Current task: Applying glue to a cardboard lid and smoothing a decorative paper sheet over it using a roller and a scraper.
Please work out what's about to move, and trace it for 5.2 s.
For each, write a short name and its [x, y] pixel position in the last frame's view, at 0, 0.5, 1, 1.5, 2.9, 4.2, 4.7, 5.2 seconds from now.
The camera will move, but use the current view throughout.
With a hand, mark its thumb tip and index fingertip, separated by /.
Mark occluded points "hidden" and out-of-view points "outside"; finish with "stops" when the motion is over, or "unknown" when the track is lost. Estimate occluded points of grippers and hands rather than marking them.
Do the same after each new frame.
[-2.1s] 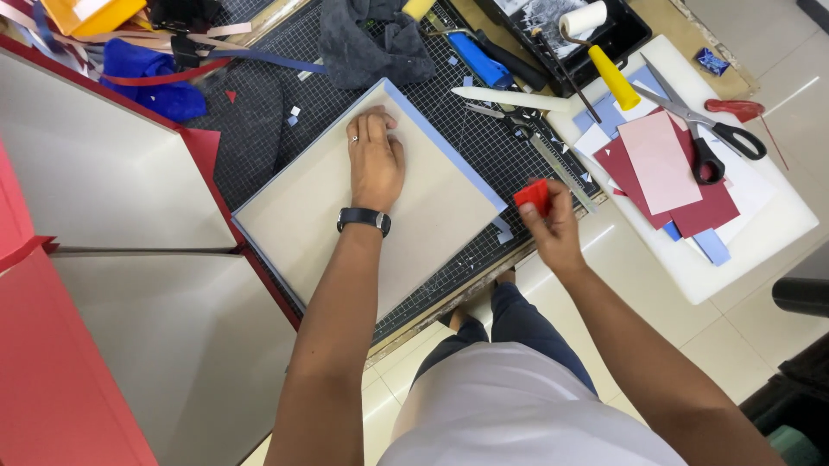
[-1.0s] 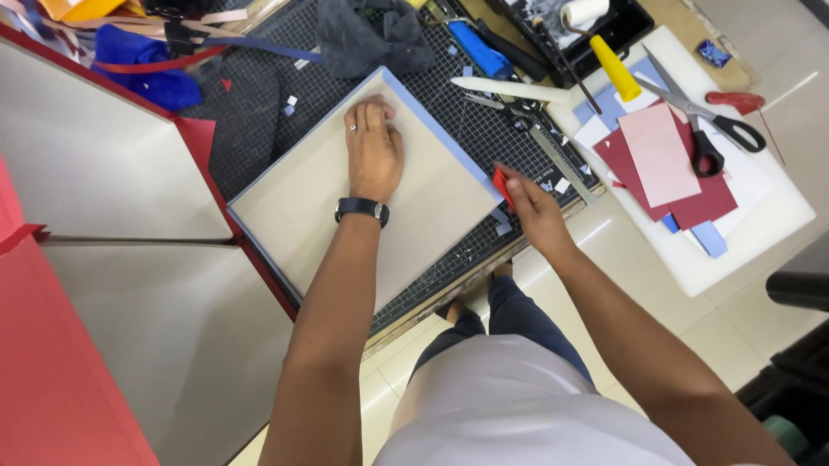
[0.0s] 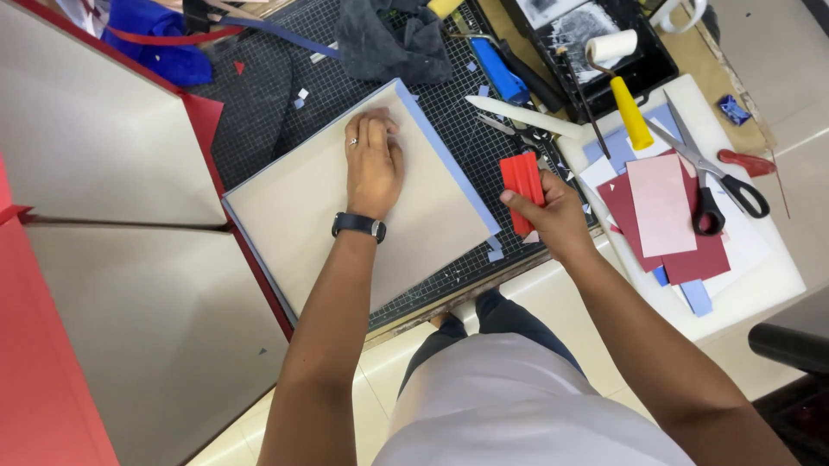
red plastic scraper: [522, 190] [499, 182] [478, 151] [397, 24] [492, 220] [405, 39] [399, 25] [409, 27]
right hand: [508, 192]/[518, 188] [487, 183]/[494, 185] [469, 151]/[484, 150] [387, 29]/[403, 31] [512, 219]/[487, 219] [391, 35]/[400, 19] [387, 20]/[398, 9] [403, 19]/[408, 4]

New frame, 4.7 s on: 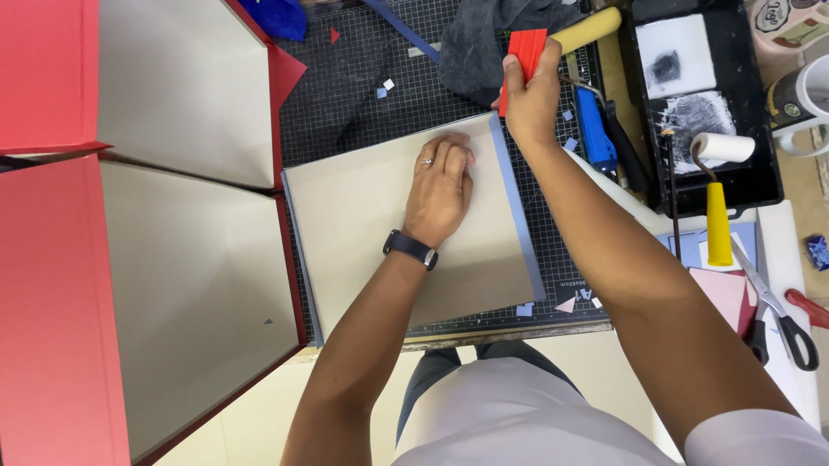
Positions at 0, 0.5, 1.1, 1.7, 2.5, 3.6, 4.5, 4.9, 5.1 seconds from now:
cardboard lid with blue paper edges: [412, 224] [409, 227] [410, 225] [402, 249] [400, 269] [438, 220] [428, 236] [416, 223] [420, 222]
red plastic scraper: [522, 62] [533, 69] [496, 130] [574, 228] [401, 196] [494, 345] [589, 254] stops
left hand: [455, 173]/[467, 165] [454, 174]/[468, 167] [463, 170]/[467, 167] [468, 226]/[472, 222] [388, 372]/[391, 358] [463, 151]/[446, 148] [350, 226]/[285, 200] [403, 153]/[366, 101] [522, 278]/[513, 246]
right hand: [512, 53]/[527, 45] [531, 60]/[542, 46] [510, 130]/[488, 122] [570, 245]/[562, 222] [372, 203]/[387, 188] [493, 323]/[475, 306] [544, 254]/[538, 226] [531, 305]/[535, 279] [604, 219]/[615, 208]

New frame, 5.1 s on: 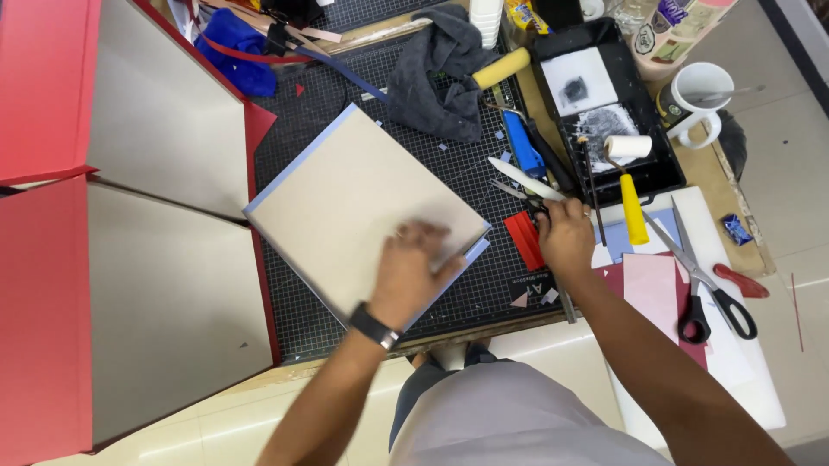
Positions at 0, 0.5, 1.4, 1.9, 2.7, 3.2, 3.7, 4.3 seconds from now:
cardboard lid with blue paper edges: [365, 220] [361, 224] [339, 225] [339, 226] [377, 230] [378, 226] [358, 215] [374, 218]
small black-handled scissors: [528, 199] [518, 202] [472, 215] [473, 213] [519, 183] [512, 184] stops
left hand: [461, 262]/[451, 236] [444, 254]/[443, 251] [401, 250]/[405, 245] [401, 251]/[405, 246] [471, 259]/[467, 255] [314, 167]/[293, 154] [295, 242]/[246, 219] [427, 153]/[400, 125]
right hand: [540, 215]/[548, 204] [535, 217]/[540, 202] [486, 236]/[496, 201] [485, 233]/[494, 206] [525, 199]/[524, 195] [450, 273]/[478, 257] [448, 177]/[458, 160] [518, 249]/[533, 234]

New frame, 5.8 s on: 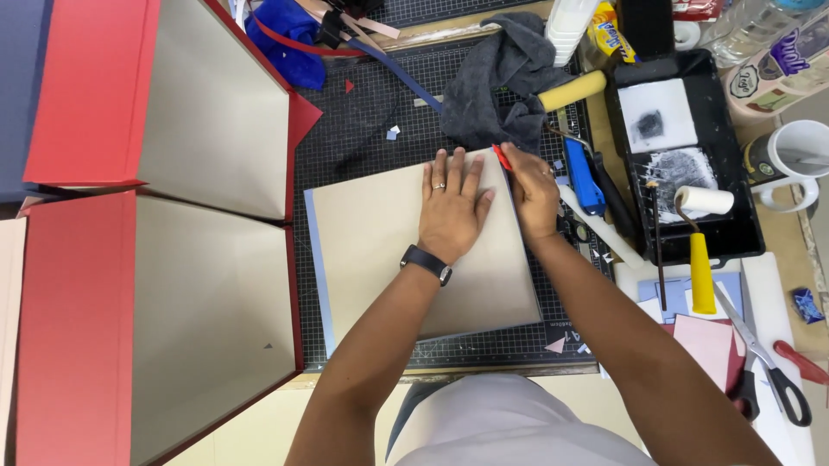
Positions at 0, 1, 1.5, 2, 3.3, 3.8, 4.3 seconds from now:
red plastic scraper: [501, 158] [517, 138] [543, 283] [569, 295] [573, 303] stops
glue roller with yellow handle: [698, 241] [698, 241] [698, 241] [698, 241] [733, 221] [724, 196] [658, 252]
left hand: [492, 194]/[480, 160] [490, 192]/[478, 159] [492, 190]/[480, 161] [517, 239]/[508, 196] [544, 261]/[533, 209] [543, 260]/[534, 208] [542, 246]/[537, 195]
right hand: [512, 167]/[503, 147] [514, 147]/[514, 130] [550, 287]/[532, 273] [577, 303]/[573, 275] [743, 237]/[737, 219] [743, 211]/[729, 192] [675, 283]/[670, 240]

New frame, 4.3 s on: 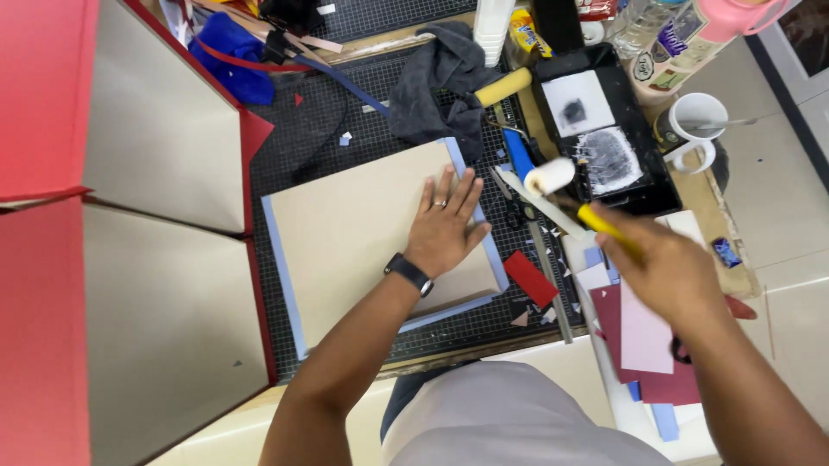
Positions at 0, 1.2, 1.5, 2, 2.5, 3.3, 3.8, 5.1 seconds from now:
glue roller with yellow handle: [587, 214] [528, 278] [535, 291] [548, 314] [552, 308] [530, 284] [506, 248] [469, 167]
left hand: [490, 226]/[480, 180] [481, 170]/[499, 163] [479, 169]/[497, 160] [477, 168]/[495, 158] [477, 168]/[494, 158] [455, 117]/[454, 92] [435, 95]/[453, 113] [420, 89]/[443, 110]
right hand: [603, 238]/[595, 203] [538, 304]/[536, 271] [548, 318]/[544, 289] [563, 339]/[555, 311] [566, 338]/[558, 309] [543, 312]/[539, 283] [518, 267]/[512, 247] [476, 183]/[472, 163]

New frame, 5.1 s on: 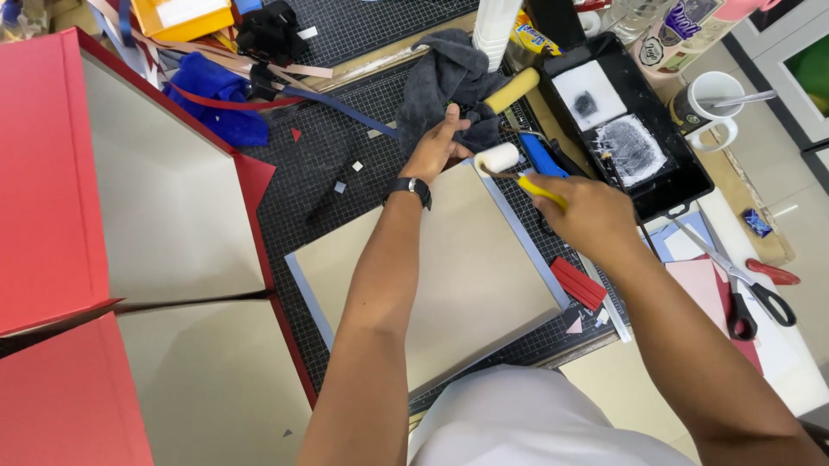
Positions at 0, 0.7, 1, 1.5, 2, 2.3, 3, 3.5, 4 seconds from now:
red plastic scraper: [578, 282] [578, 282] [578, 282] [578, 282] [578, 282] [578, 282] [572, 273] [553, 266] [479, 153]
glue roller with yellow handle: [525, 183] [519, 174] [516, 175] [572, 259] [582, 270] [677, 198] [650, 195] stops
left hand: [454, 107]/[470, 123] [449, 105]/[460, 124] [451, 103]/[458, 119] [453, 104]/[469, 108] [452, 104]/[468, 105] [439, 96]/[463, 96] [443, 127]/[444, 126] [463, 200]/[454, 175] [464, 199]/[451, 187]
right hand: [539, 199]/[528, 179] [531, 192]/[521, 171] [529, 194]/[519, 171] [594, 286]/[579, 253] [611, 293]/[593, 266] [686, 216]/[690, 196] [574, 288]/[586, 261] [547, 282]/[543, 265] [483, 158]/[479, 149]

